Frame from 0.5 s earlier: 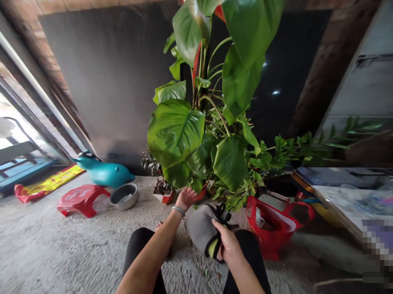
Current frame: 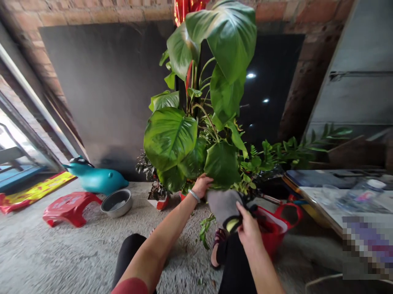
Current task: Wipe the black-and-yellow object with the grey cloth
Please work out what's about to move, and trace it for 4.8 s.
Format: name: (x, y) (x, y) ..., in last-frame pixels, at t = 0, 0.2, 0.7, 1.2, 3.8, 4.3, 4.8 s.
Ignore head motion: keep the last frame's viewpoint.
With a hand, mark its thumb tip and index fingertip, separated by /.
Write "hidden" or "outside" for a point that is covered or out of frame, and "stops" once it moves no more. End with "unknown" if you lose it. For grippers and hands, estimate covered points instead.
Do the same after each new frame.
grey cloth with black-and-yellow edging: (226, 209) (238, 208) (230, 217) (225, 197) (173, 192) (200, 191) (227, 191)
left hand: (215, 178)/(212, 176) (214, 179)/(213, 179) (210, 178)/(208, 179) (214, 176)/(211, 177) (166, 171)/(175, 173) (181, 179)/(183, 175) (173, 184)/(177, 179)
right hand: (234, 199)/(237, 200) (250, 203)/(250, 200) (236, 211)/(239, 210) (232, 190)/(234, 189) (185, 202)/(177, 193) unknown

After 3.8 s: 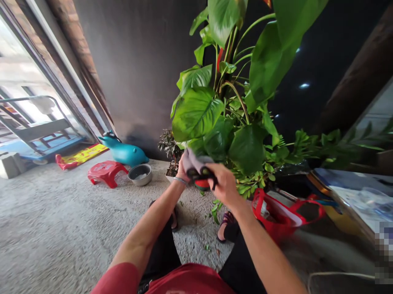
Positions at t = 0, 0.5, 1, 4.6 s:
grey cloth with black-and-yellow edging: (198, 167) (224, 170) (251, 174) (239, 170)
left hand: (189, 149)/(197, 152) (202, 159)/(204, 155) (193, 162)/(196, 159) (208, 168)/(212, 169)

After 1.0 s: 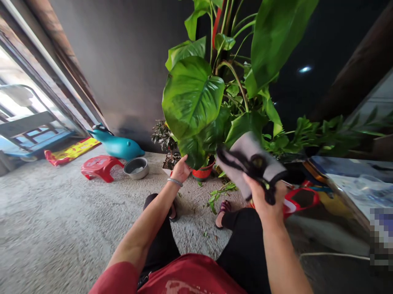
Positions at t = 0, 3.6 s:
grey cloth with black-and-yellow edging: (250, 167) (236, 162)
left hand: (189, 155)/(192, 151) (204, 160)/(208, 161)
right hand: (242, 172)/(248, 167) (230, 168)/(230, 168)

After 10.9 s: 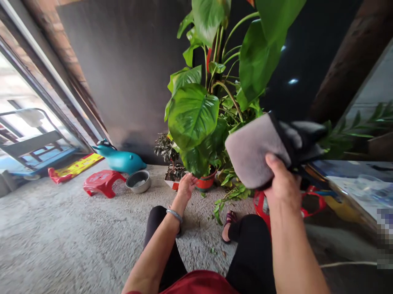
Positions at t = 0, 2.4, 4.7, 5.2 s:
grey cloth with black-and-yellow edging: (267, 149) (252, 181) (268, 167) (225, 176)
left hand: (193, 172)/(190, 175) (237, 170)/(257, 164) (246, 165)/(270, 157) (214, 173)/(226, 170)

